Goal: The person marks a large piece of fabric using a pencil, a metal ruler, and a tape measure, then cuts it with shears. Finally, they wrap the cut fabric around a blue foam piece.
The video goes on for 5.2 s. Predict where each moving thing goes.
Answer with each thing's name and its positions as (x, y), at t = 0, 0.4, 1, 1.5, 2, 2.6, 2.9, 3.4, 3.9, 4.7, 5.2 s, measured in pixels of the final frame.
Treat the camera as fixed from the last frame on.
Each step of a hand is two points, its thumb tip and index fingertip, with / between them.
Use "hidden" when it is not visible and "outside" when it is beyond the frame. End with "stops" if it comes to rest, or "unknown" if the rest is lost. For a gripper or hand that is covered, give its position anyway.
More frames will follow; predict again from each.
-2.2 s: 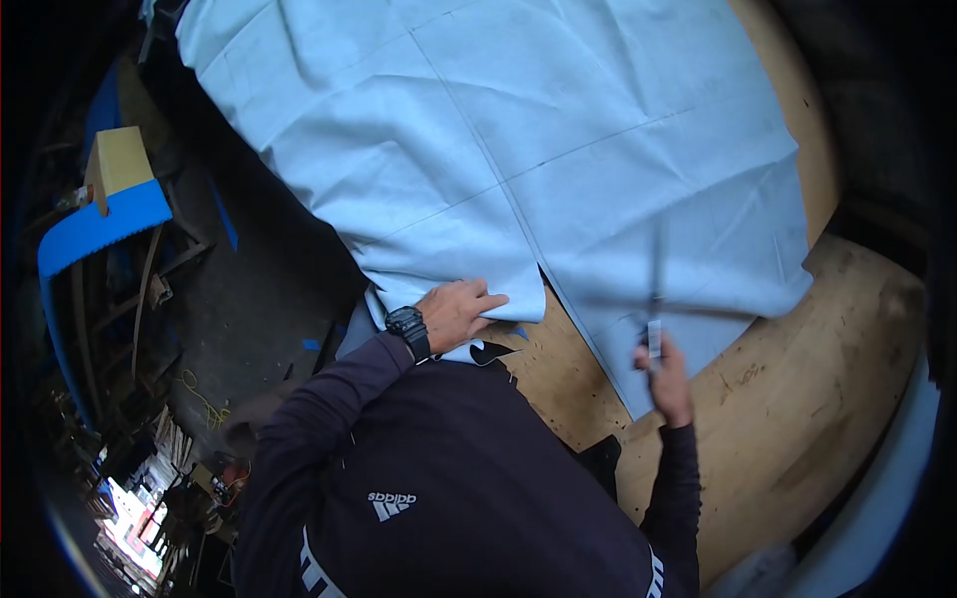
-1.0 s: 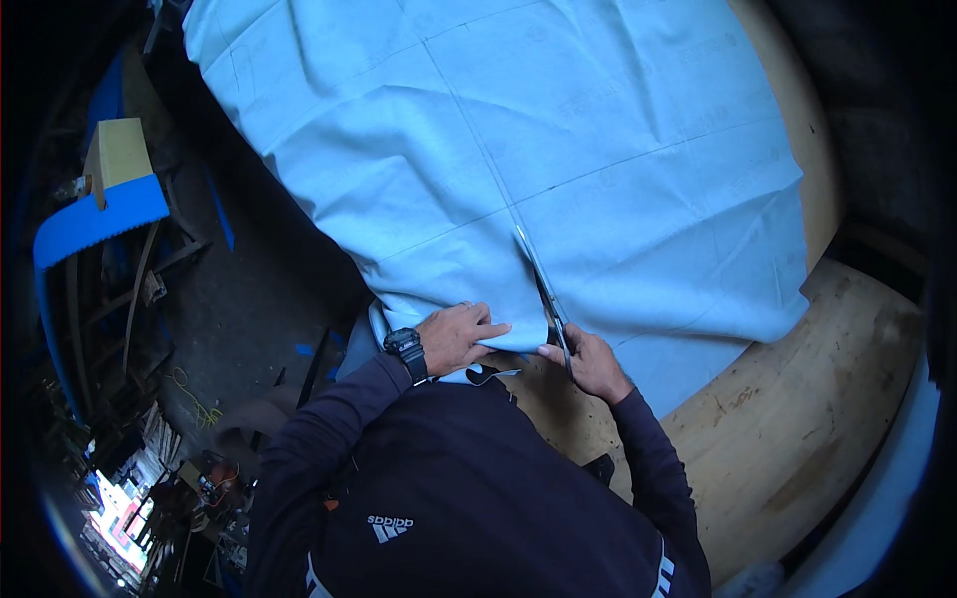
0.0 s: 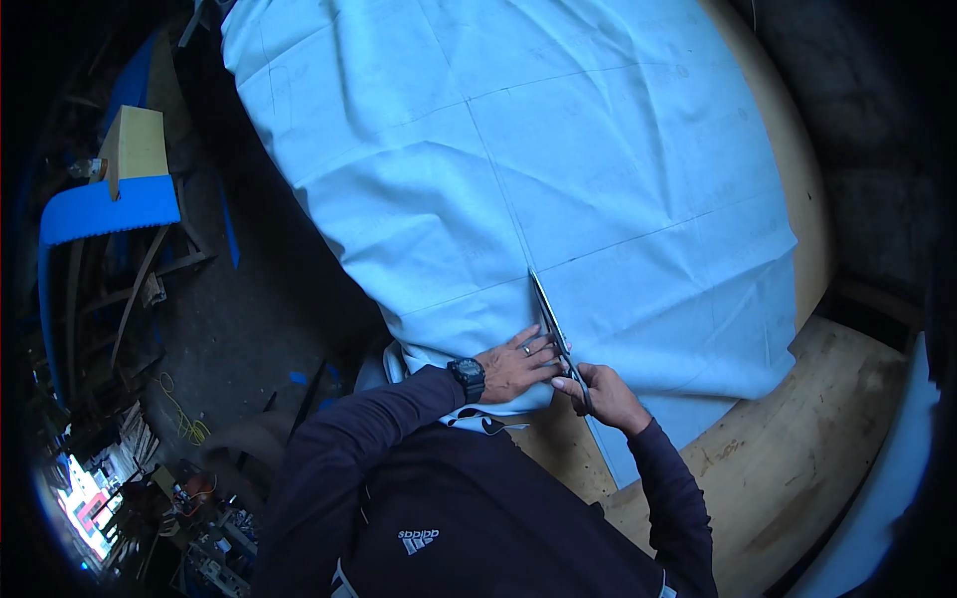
large metal shears: (558, 338) (543, 303) (510, 207) (475, 122) (462, 97) (456, 79) (454, 75) (432, 23) outside outside outside
left hand: (539, 378)/(559, 363) (535, 389)/(551, 362) (532, 388)/(563, 356) (531, 389)/(565, 357) (535, 394)/(562, 360) (456, 149)/(465, 107) (462, 151)/(472, 113) (460, 151)/(474, 110) (458, 153)/(474, 116) stops
right hand: (554, 381)/(571, 397) (539, 349)/(550, 353) (499, 239)/(532, 268) (460, 141)/(492, 177) (443, 111)/(475, 135) (444, 96)/(475, 129) (439, 97)/(465, 121) (417, 38)/(447, 57) outside/(429, 19) outside outside

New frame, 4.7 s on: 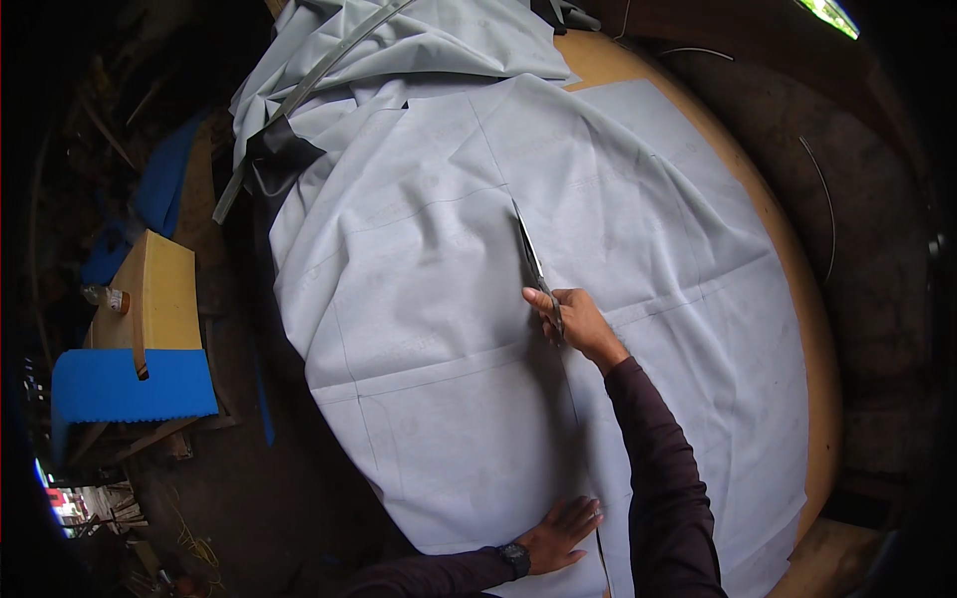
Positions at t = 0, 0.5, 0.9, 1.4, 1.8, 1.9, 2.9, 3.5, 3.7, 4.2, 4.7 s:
large metal shears: (537, 272) (519, 219) (513, 199) (637, 505) (642, 545) (648, 553) (780, 525) (787, 500) (788, 546) outside (590, 587)
large light grey fabric sheet: (576, 329) (576, 329) (576, 329) (576, 329) (614, 410) (630, 428) (684, 489) (670, 478) (671, 501) (675, 510) (641, 438)
left hand: (585, 556)/(599, 516) (584, 559)/(600, 520) (583, 558)/(600, 519) (583, 549)/(587, 535) (581, 574)/(576, 567) (581, 593)/(576, 588) (510, 597)/(523, 587) (489, 596)/(482, 590) outside (410, 409)/(397, 389) (362, 280)/(349, 270)
right hand: (527, 289)/(548, 323) (505, 229)/(530, 263) (498, 213)/(523, 241) (626, 549)/(650, 540) (646, 575)/(657, 562) (649, 580)/(661, 567) (760, 544)/(768, 543) (777, 526)/(787, 519) (777, 569)/(790, 561) outside outside

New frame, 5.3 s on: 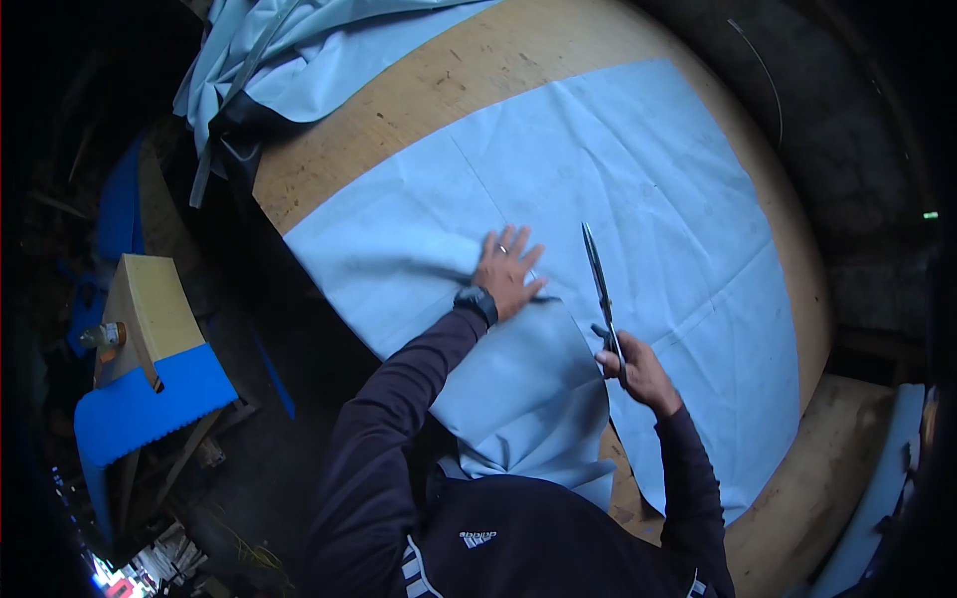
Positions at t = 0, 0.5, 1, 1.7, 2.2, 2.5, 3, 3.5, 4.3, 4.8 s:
large metal shears: (604, 302) (555, 294) (534, 272) (513, 241) (479, 190) (463, 166) (602, 283) (614, 550) outside outside
large light grey fabric sheet: (628, 277) (589, 222) stops
narrow grey fabric piece: hidden hidden hidden hidden hidden hidden (433, 274) (517, 399) (542, 474) outside
left hand: (544, 280)/(540, 245) (535, 315)/(540, 290) (533, 315)/(541, 289) (529, 315)/(541, 292) (528, 314)/(543, 288) (528, 315)/(543, 288) (535, 311)/(545, 302) (521, 469)/(548, 415) (534, 520)/(540, 517) outside
right hand: (596, 355)/(608, 357) (571, 321)/(588, 348) (535, 298)/(556, 321) (513, 266)/(534, 292) (473, 207)/(502, 233) (455, 181)/(484, 208) (576, 342)/(583, 346) (596, 551)/(584, 552) (513, 596)/(500, 592) outside/(442, 596)

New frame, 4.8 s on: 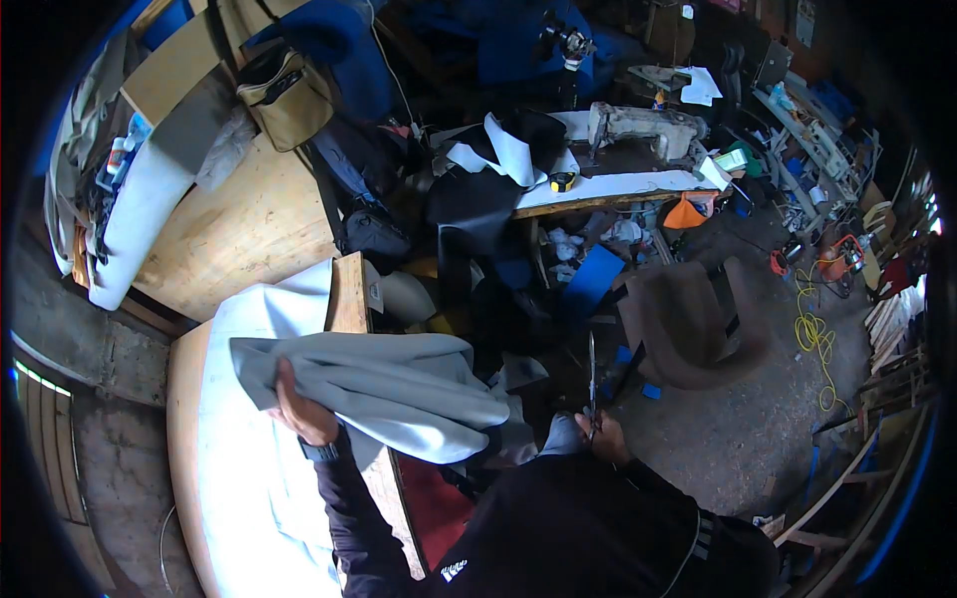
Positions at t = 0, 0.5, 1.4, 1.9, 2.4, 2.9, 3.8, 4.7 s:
large metal shears: (592, 389) (604, 287) (630, 320) (581, 355) (534, 414) (549, 431) (535, 486) (329, 413)
narrow grey fabric piece: (396, 392) (428, 354) (456, 385) stops
black leatherette piece with grey backing: (486, 179) (486, 179) (505, 128) (320, 258) (230, 495) (318, 528) (323, 506) (296, 555)
left hand: (280, 364)/(278, 353) (410, 328)/(374, 317) (453, 54)/(453, 55) (105, 169)/(115, 140) unknown
right hand: (577, 420)/(585, 423) (596, 323)/(607, 330) (613, 359)/(620, 362) (559, 362)/(564, 362) (518, 443)/(527, 444) (551, 466)/(557, 459) (532, 509)/(544, 506) (352, 425)/(357, 408)

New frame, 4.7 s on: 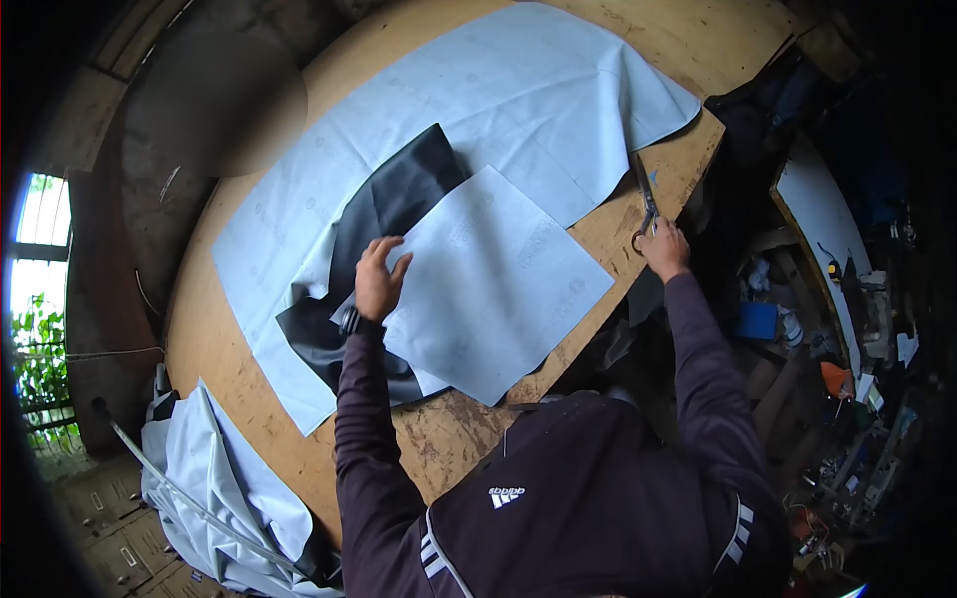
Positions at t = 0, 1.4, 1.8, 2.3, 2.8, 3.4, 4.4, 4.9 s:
large metal shears: (648, 206) hidden hidden (655, 230) (655, 230) hidden hidden hidden
black leatherette piece with grey backing: (441, 284) (656, 311) (496, 272) (506, 340) (508, 323) (688, 585) (572, 577) outside
left hand: (410, 256)/(401, 242) (672, 90)/(665, 89) (669, 314)/(673, 274) (452, 328)/(427, 316) (516, 292)/(515, 282) (677, 520)/(673, 522) (608, 565)/(603, 560) outside
right hand: (640, 232)/(656, 227) (788, 342)/(782, 348) (839, 437)/(842, 418) (851, 508)/(852, 498) (718, 409)/(727, 397) outside (536, 597)/(548, 592) outside

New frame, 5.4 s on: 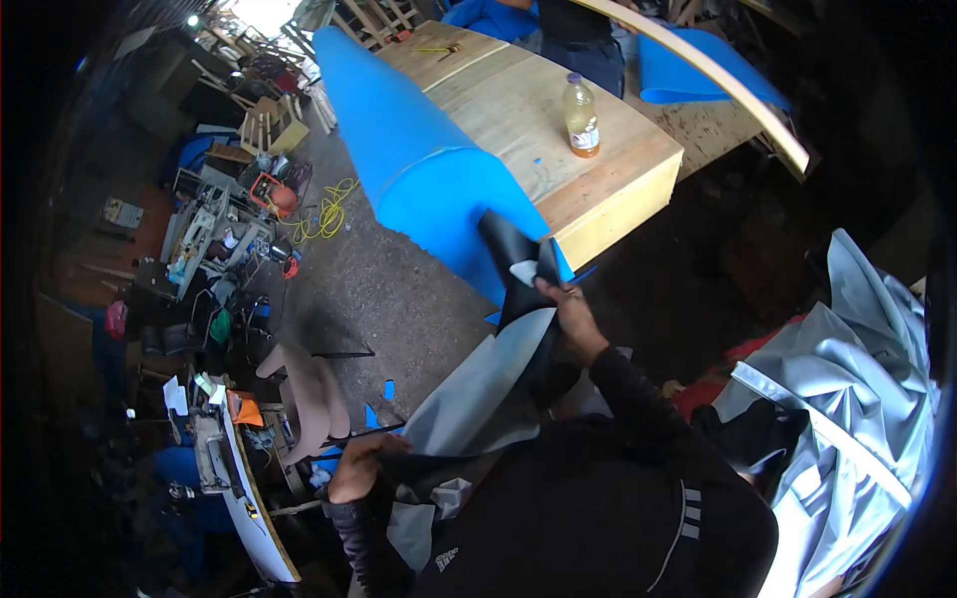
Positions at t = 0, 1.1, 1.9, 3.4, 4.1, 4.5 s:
black leatherette piece with grey backing: (486, 374) (432, 396) (413, 388) (564, 162) (455, 221) (468, 212)
left hand: (388, 464)/(403, 453) (385, 343)/(404, 348) (300, 338)/(319, 338) (281, 342)/(275, 336) (345, 238)/(348, 248) (420, 200)/(393, 181)
right hand: (539, 280)/(528, 280) (431, 327)/(426, 319) (424, 378)/(363, 305) (686, 68)/(658, 50) (493, 127)/(499, 139) (476, 127)/(475, 137)

